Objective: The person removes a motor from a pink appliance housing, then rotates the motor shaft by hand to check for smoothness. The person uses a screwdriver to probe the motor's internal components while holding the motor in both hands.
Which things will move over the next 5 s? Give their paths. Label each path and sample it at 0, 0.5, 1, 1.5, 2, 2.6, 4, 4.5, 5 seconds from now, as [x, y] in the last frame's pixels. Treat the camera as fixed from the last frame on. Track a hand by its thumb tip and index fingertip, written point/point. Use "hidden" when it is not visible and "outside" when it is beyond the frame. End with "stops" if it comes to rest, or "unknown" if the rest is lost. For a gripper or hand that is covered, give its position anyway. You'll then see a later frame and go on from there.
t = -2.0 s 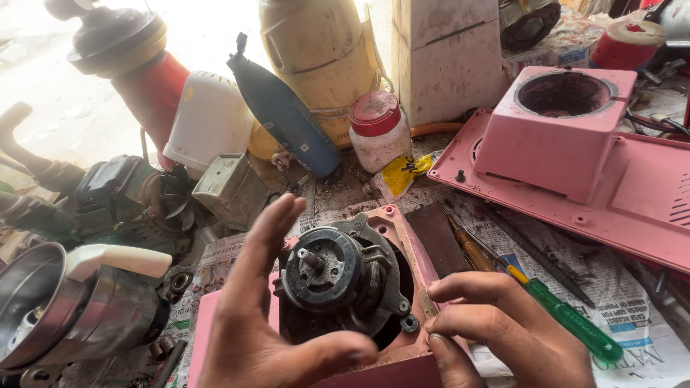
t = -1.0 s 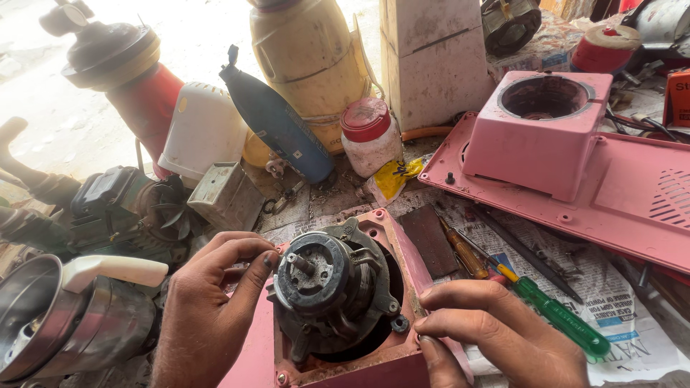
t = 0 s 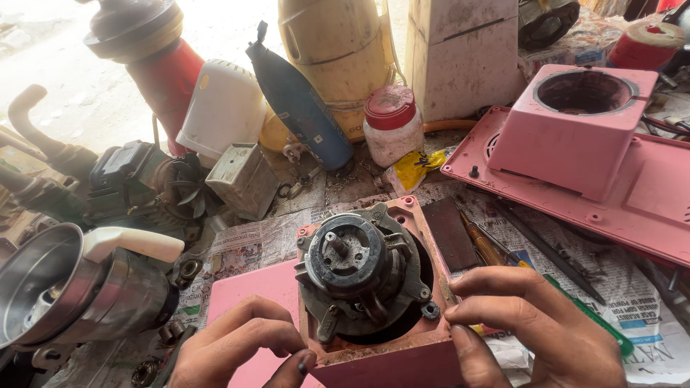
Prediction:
electric motor with colored wires: [360, 272] [360, 272] [360, 272] [360, 272] [360, 272] [360, 272] [367, 289] stops
pink appliance housing: [340, 325] [347, 326] [348, 324] [344, 332] [364, 357] outside outside outside outside
left hand: [311, 357]/[299, 352] [311, 351]/[310, 328] [318, 342]/[294, 295] [316, 352]/[295, 324] [327, 368]/[310, 338] outside/[303, 363] [412, 387]/[307, 269] [445, 384]/[312, 264] [432, 381]/[340, 269]
right hand: [454, 318]/[459, 305] [451, 320]/[465, 307] [463, 321]/[469, 314] [456, 330]/[465, 322] [481, 364]/[495, 331] outside/[509, 359] outside outside outside

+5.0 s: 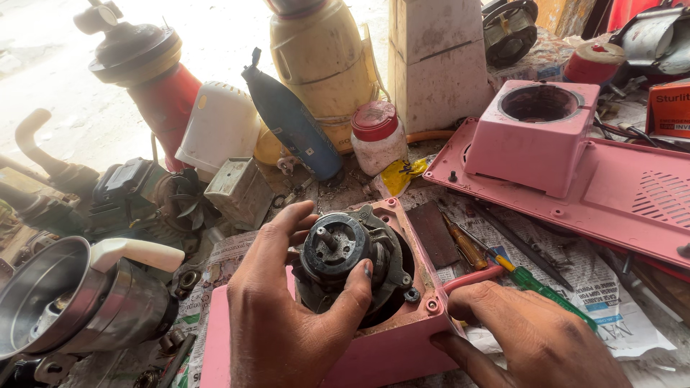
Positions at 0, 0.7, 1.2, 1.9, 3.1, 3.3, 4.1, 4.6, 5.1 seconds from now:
electric motor with colored wires: [347, 264] [349, 261] [349, 262] [322, 234] outside outside [143, 376] [237, 344] [235, 344]
pink appliance housing: [350, 329] [351, 328] [357, 335] [360, 343] outside outside [624, 149] [555, 194] [492, 208]
left hand: [358, 266]/[306, 207] [378, 283]/[291, 203] [390, 298]/[326, 234] [348, 269]/[305, 216] outside outside outside outside/[179, 380] [164, 387]/[178, 383]
right hand: [451, 346]/[452, 304] [450, 344]/[452, 307] [450, 348]/[450, 307] [459, 355]/[467, 314] outside outside outside outside outside

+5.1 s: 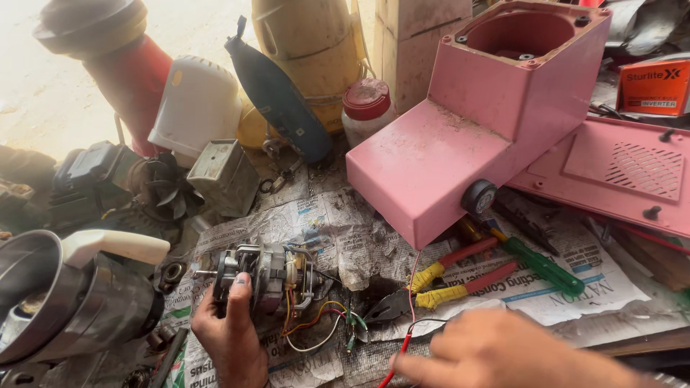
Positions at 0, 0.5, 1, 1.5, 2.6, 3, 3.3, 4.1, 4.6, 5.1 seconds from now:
electric motor with colored wires: [262, 279] [260, 282] [252, 288] [253, 292] [293, 312] [300, 312] [282, 324] [252, 325] [231, 354] [247, 278]
red power cord: [399, 356] [443, 373] [676, 95] [649, 36] [658, 124] [598, 137] stops
pliers with red and yellow handles: [437, 287] [437, 287] [437, 287] [437, 287] [437, 287] [437, 287] [437, 287] [498, 287] [471, 279] [472, 282]
left hand: [241, 279]/[247, 280] [239, 282]/[245, 286] [231, 285]/[236, 285] [232, 290]/[234, 284] [262, 315]/[262, 299] [271, 318]/[278, 314] [240, 337]/[257, 318] [202, 356]/[227, 345] outside/[191, 346] [194, 338]/[214, 293]
right hand: [451, 374]/[405, 362] [470, 377]/[455, 341] [687, 180]/outside [614, 61]/[663, 33] outside [575, 235]/[584, 199] [449, 316]/[429, 277] [501, 314]/[511, 286] [476, 307]/[490, 271] [480, 311]/[490, 275]

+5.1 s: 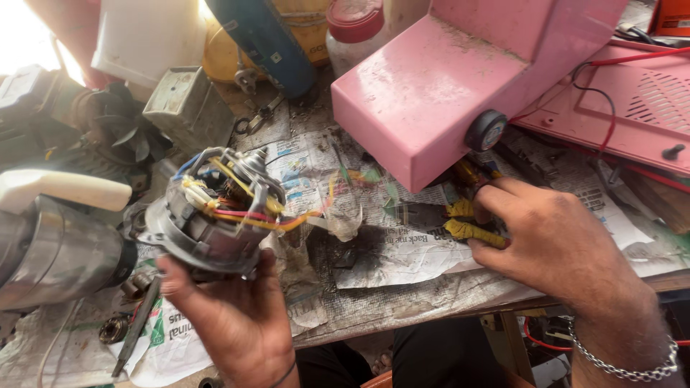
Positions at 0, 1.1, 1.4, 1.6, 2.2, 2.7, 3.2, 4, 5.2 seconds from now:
electric motor with colored wires: [221, 216] [278, 227] [275, 229] [275, 229] [276, 226] [297, 230] [299, 225] [301, 219] [326, 216]
left hand: [158, 277]/[187, 233] [277, 284]/[293, 259] [297, 303]/[297, 282] [294, 290]/[235, 256] [294, 263]/[259, 225] [331, 252]/[284, 229] [333, 258]/[293, 224] [333, 261]/[299, 229] [347, 265]/[300, 224]
right hand: [477, 250]/[491, 213] [434, 238]/[439, 213] [406, 243]/[384, 205] [407, 241]/[388, 212] [402, 246]/[379, 207] [461, 218]/[466, 199] [478, 213]/[485, 191] [334, 268]/[345, 257] [370, 260]/[389, 232]

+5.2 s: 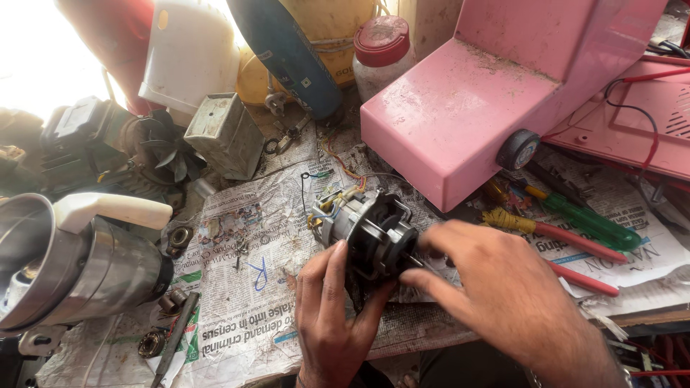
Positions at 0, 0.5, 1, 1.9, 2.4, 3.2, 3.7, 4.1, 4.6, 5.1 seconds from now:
electric motor with colored wires: [364, 233] [374, 230] [370, 234] [373, 268] [391, 280] [384, 281] [389, 282] [386, 284] stops
left hand: [388, 282]/[344, 241] [367, 284]/[360, 267] [364, 288]/[358, 286] [380, 301]/[307, 243] [398, 317]/[353, 249] [363, 280]/[353, 252] [371, 288]/[362, 261] [367, 292]/[360, 263] stops
right hand: [412, 277]/[428, 249] [392, 276]/[425, 195] [384, 280]/[417, 193] [401, 314]/[416, 221] [422, 324]/[444, 243] [417, 319]/[442, 246] stops

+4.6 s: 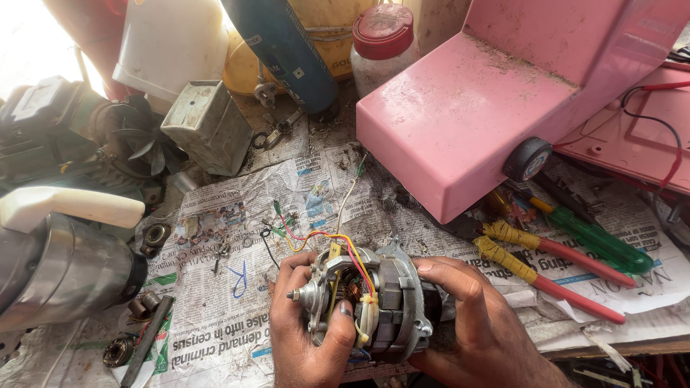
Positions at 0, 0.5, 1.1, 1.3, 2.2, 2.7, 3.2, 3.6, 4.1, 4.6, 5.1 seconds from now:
left hand: [344, 314]/[340, 278] [342, 312]/[338, 278] [343, 311]/[338, 277] [343, 310]/[340, 276] [344, 310]/[340, 274] [344, 309]/[340, 274] [334, 308]/[326, 263] [312, 296]/[327, 263] [310, 296]/[328, 265] [308, 296]/[326, 265] [302, 297]/[321, 266]
right hand: [400, 341]/[430, 269] [401, 345]/[430, 270] [399, 343]/[425, 285] [404, 342]/[405, 313] [410, 334]/[401, 318] [412, 337]/[403, 315] [400, 341]/[435, 276] [400, 338]/[433, 280] [407, 344]/[436, 270] stops

